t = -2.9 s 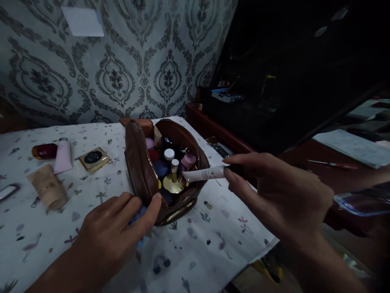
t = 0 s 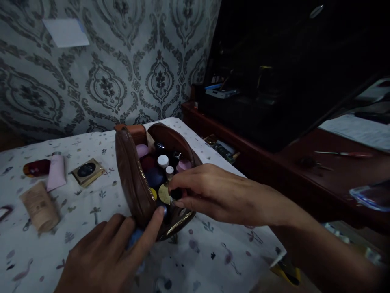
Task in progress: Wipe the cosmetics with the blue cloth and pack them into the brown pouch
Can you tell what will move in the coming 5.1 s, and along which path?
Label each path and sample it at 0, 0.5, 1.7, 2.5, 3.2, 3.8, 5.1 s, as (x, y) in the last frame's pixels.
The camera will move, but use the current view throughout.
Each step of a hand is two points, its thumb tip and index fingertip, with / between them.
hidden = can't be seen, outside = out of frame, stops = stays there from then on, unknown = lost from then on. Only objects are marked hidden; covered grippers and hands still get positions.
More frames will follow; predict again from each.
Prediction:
blue cloth: (136, 243) (133, 246) (115, 255) (46, 215) (67, 193) (52, 224) outside
pink tube with silver cap: (57, 172) (57, 172) (57, 172) (57, 172) (57, 181) (58, 190) (72, 277)
left hand: (127, 242)/(159, 211) (128, 240)/(155, 212) (110, 241)/(126, 224) (41, 217)/(47, 212) (62, 176)/(53, 172) (56, 202)/(49, 199) (27, 241)/(28, 241)
right hand: (176, 202)/(172, 201) (170, 196)/(163, 194) (165, 228)/(149, 227) (69, 272)/(55, 282) (71, 266)/(66, 271) (65, 246)/(82, 219) outside/(50, 265)

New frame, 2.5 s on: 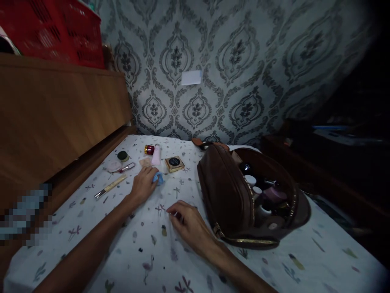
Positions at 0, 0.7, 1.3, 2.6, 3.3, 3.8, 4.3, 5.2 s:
blue cloth: (158, 177) (158, 171) (157, 184) (149, 205) (155, 205) (154, 206) (154, 202) (158, 205)
pink tube with silver cap: (156, 155) (159, 161) (162, 167) (169, 221) (179, 221) (172, 220) (176, 216) (180, 226)
left hand: (158, 177)/(158, 176) (161, 159)/(156, 155) (163, 173)/(159, 169) (162, 185)/(156, 186) (163, 188)/(163, 188) (163, 189)/(157, 198) (160, 182)/(163, 184) (165, 192)/(164, 194)
right hand: (173, 216)/(166, 216) (171, 214)/(166, 215) (176, 199)/(175, 191) (162, 235)/(162, 205) (174, 210)/(166, 205) (161, 230)/(161, 218) (169, 216)/(162, 213) (171, 210)/(168, 213)

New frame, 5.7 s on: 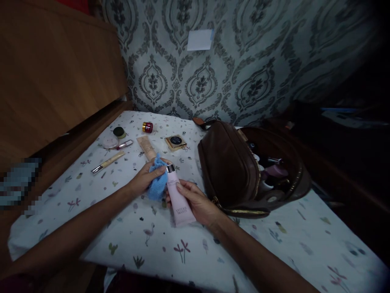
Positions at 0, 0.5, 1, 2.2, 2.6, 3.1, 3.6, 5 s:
blue cloth: (158, 181) (161, 185) (162, 183) (178, 187) (167, 183) (160, 183) (170, 186) (160, 177)
pink tube with silver cap: (179, 199) (180, 203) (179, 205) (190, 172) (176, 185) (171, 189) (165, 203) (182, 207)
left hand: (166, 167)/(169, 166) (170, 172)/(171, 170) (171, 166)/(170, 172) (186, 197)/(183, 180) (174, 192)/(176, 183) (174, 185)/(170, 188) (177, 198)/(179, 186) (170, 170)/(169, 177)
right hand: (176, 185)/(168, 185) (177, 182)/(171, 194) (174, 188)/(170, 189) (185, 175)/(187, 167) (193, 167)/(187, 163) (188, 172)/(185, 166) (180, 178)/(181, 174) (175, 183)/(170, 188)

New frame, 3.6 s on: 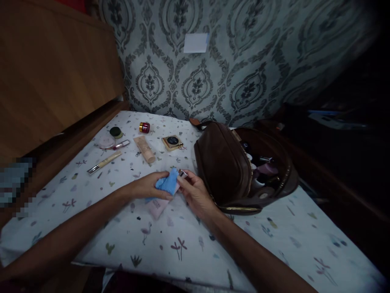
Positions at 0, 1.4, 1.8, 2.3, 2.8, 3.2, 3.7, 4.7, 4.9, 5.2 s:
blue cloth: (167, 185) (157, 176) (157, 175) (157, 176) (158, 176) (157, 175) (157, 177) (158, 179) (160, 176) (161, 175)
pink tube with silver cap: (162, 201) (179, 205) (179, 204) (179, 204) (179, 204) (178, 203) (176, 201) (180, 198) (181, 195) (180, 194)
left hand: (174, 196)/(176, 185) (167, 169)/(167, 176) (168, 169)/(167, 176) (167, 169)/(165, 177) (167, 169)/(166, 177) (167, 168)/(166, 175) (168, 172)/(167, 177) (169, 174)/(163, 179) (170, 172)/(165, 176) (171, 171)/(167, 174)
right hand: (177, 177)/(177, 173) (172, 181)/(167, 187) (172, 181)/(168, 187) (172, 180)/(167, 187) (172, 181)/(167, 187) (170, 185)/(165, 186) (171, 181)/(162, 191) (171, 182)/(164, 190) (171, 180)/(165, 189) (171, 179)/(164, 186)

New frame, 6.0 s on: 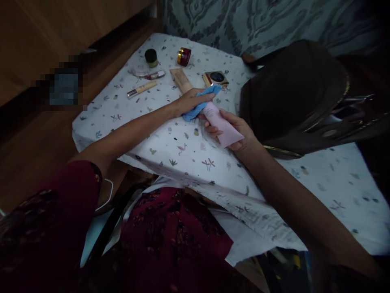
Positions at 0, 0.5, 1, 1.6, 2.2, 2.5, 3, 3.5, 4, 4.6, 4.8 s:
blue cloth: (200, 103) (201, 102) (205, 101) (204, 101) (202, 100) (204, 97) (212, 92) (230, 93) (229, 123) (214, 121) (232, 112)
pink tube with silver cap: (221, 125) (221, 126) (221, 127) (223, 125) (232, 122) (233, 122) (233, 123) (235, 117) (250, 100) (244, 113) (267, 104)
left hand: (215, 95)/(210, 103) (219, 93)/(211, 102) (222, 89)/(212, 102) (222, 91)/(210, 104) (219, 94)/(212, 99) (224, 89)/(216, 97) (234, 85)/(226, 93) (245, 73)/(242, 71) (238, 128)/(233, 103) (236, 116)/(222, 124) (249, 128)/(244, 118)
right hand: (219, 112)/(203, 116) (217, 110)/(206, 114) (215, 113)/(213, 115) (220, 111)/(215, 118) (232, 103)/(220, 112) (235, 100)/(222, 111) (233, 100)/(219, 112) (248, 93)/(230, 103) (264, 86)/(252, 92) (310, 67)/(286, 76) (295, 74)/(305, 78)

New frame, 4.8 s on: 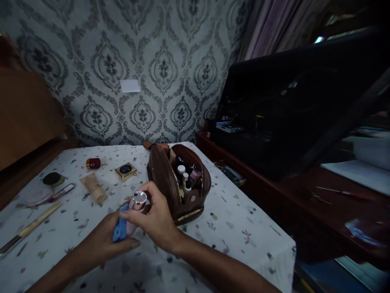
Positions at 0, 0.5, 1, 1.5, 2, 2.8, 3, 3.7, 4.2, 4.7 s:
blue cloth: (121, 225) (127, 229) (134, 216) (142, 209) (164, 199) stops
pink tube with silver cap: (134, 216) (150, 208) (151, 210) (175, 218) (223, 166) (170, 153) (171, 154) (172, 158) stops
left hand: (136, 238)/(139, 217) (140, 230)/(135, 232) (144, 210)/(137, 187) (147, 182)/(146, 187) (170, 196)/(175, 181) (166, 197)/(174, 181) (167, 196)/(175, 181) (170, 196)/(179, 179) (170, 195)/(179, 179) (170, 198)/(177, 176)
right hand: (119, 214)/(138, 198) (146, 226)/(141, 221) (151, 229)/(146, 229) (187, 234)/(184, 217) (234, 167)/(233, 162) (172, 152)/(169, 152) unknown

